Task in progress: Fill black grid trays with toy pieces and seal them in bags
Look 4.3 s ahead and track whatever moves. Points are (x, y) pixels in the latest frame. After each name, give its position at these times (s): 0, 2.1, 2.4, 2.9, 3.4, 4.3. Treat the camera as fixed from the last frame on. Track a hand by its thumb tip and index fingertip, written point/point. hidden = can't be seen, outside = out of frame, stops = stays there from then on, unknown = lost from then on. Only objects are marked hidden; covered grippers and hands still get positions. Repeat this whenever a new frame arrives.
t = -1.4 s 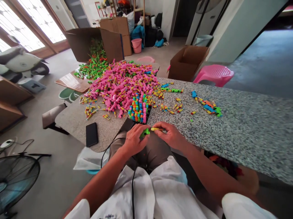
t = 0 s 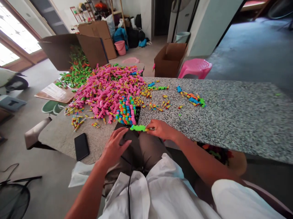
blue toy piece: (180, 90) hidden (153, 96) (140, 103) hidden hidden
left hand: (130, 141)/(129, 129) (125, 124)/(124, 126) stops

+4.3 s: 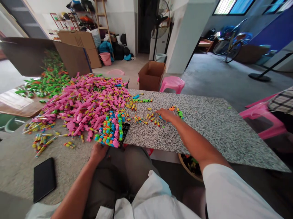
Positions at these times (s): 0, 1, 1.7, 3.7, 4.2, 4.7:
blue toy piece: hidden (138, 115) (128, 123) hidden hidden hidden
left hand: (109, 143)/(108, 144) (109, 143)/(109, 144) (109, 143)/(109, 144) (111, 143)/(113, 138) stops
right hand: (163, 115)/(157, 113) (135, 123)/(137, 126) (124, 128)/(125, 128) (138, 100)/(136, 100) (136, 99)/(137, 98) (132, 100)/(132, 100)

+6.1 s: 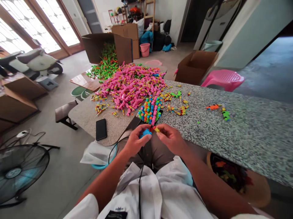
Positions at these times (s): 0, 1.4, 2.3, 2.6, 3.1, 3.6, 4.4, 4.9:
blue toy piece: (146, 133) (148, 140) (177, 112) (166, 111) (166, 111) hidden hidden hidden
small yellow toy tip: (156, 130) (156, 138) hidden hidden hidden hidden hidden hidden
left hand: (151, 135)/(150, 127) (152, 142)/(155, 138) (139, 121)/(139, 118) (142, 119)/(143, 114) (144, 121)/(144, 120) stops
right hand: (157, 133)/(155, 131) (159, 140)/(153, 137) (171, 120)/(172, 120) (161, 117)/(161, 118) (159, 116)/(158, 117) (158, 116)/(157, 115) (181, 99)/(181, 99) (179, 106)/(181, 105)

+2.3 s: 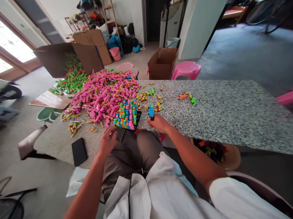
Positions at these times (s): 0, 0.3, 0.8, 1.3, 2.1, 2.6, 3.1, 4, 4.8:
blue toy piece: (151, 111) (143, 112) (142, 112) hidden hidden hidden hidden hidden hidden
left hand: (116, 132)/(116, 127) (121, 128)/(121, 122) (124, 129)/(125, 127) (124, 129)/(125, 127) (123, 130)/(124, 130) (124, 130)/(124, 129) stops
right hand: (148, 121)/(149, 120) (140, 120)/(139, 121) (137, 119)/(137, 120) (136, 120)/(136, 118) (154, 97)/(154, 97) (155, 104)/(156, 102) (144, 101)/(145, 103) (135, 111)/(135, 110) (161, 97)/(160, 99)

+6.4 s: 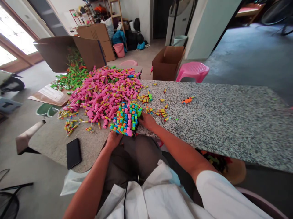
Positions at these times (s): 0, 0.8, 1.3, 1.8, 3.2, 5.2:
black grid tray filled with colorful toys: (125, 120) (125, 119) (126, 120) (126, 119) (127, 121) (143, 120)
left hand: (123, 132)/(123, 131) (122, 132)/(122, 133) (123, 132)/(123, 132) (123, 133)/(124, 130) (124, 133)/(124, 130) (142, 148)/(140, 140)
right hand: (139, 119)/(139, 117) (138, 120)/(138, 120) (152, 111)/(150, 110) (194, 102)/(192, 102) (140, 115)/(140, 115) outside

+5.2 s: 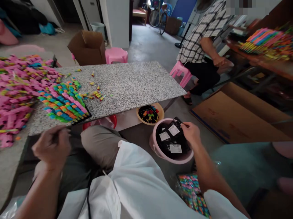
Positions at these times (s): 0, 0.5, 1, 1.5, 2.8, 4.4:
empty black grid tray with white label: (176, 129) (95, 139) (76, 149) (80, 150) (64, 150) hidden
left hand: (66, 130)/(64, 125) (82, 142)/(72, 135) (41, 152)/(55, 150) (51, 150)/(62, 150) (28, 159)/(46, 150) (73, 126)/(72, 122)
right hand: (182, 124)/(181, 124) (116, 132)/(120, 128) (83, 141)/(96, 124) (80, 139)/(92, 131) (77, 148)/(77, 140) unknown

